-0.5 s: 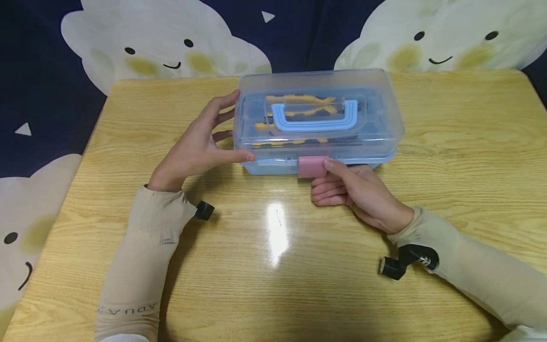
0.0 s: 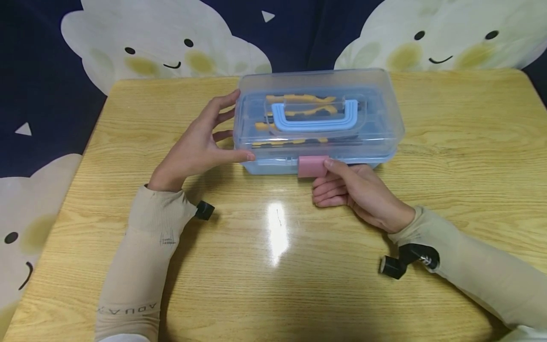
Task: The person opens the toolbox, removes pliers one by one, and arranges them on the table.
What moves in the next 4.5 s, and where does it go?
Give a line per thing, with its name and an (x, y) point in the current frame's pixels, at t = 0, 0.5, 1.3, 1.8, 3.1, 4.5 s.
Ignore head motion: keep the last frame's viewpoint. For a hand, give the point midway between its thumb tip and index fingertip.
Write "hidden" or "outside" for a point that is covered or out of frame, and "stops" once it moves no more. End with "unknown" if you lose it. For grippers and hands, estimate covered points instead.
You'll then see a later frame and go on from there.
right hand: (319, 174) (319, 175) (320, 177) (321, 172) (322, 174) (323, 201)

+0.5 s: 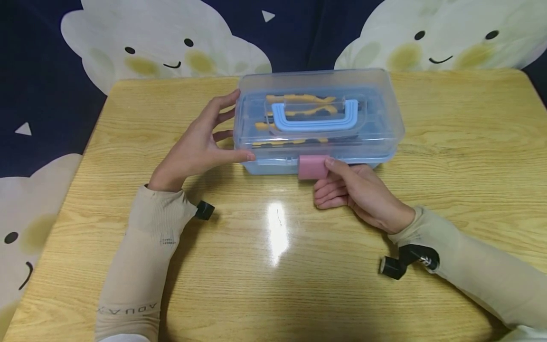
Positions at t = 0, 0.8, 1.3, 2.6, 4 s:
right hand: (320, 175) (320, 177) (321, 172) (322, 174) (323, 201)

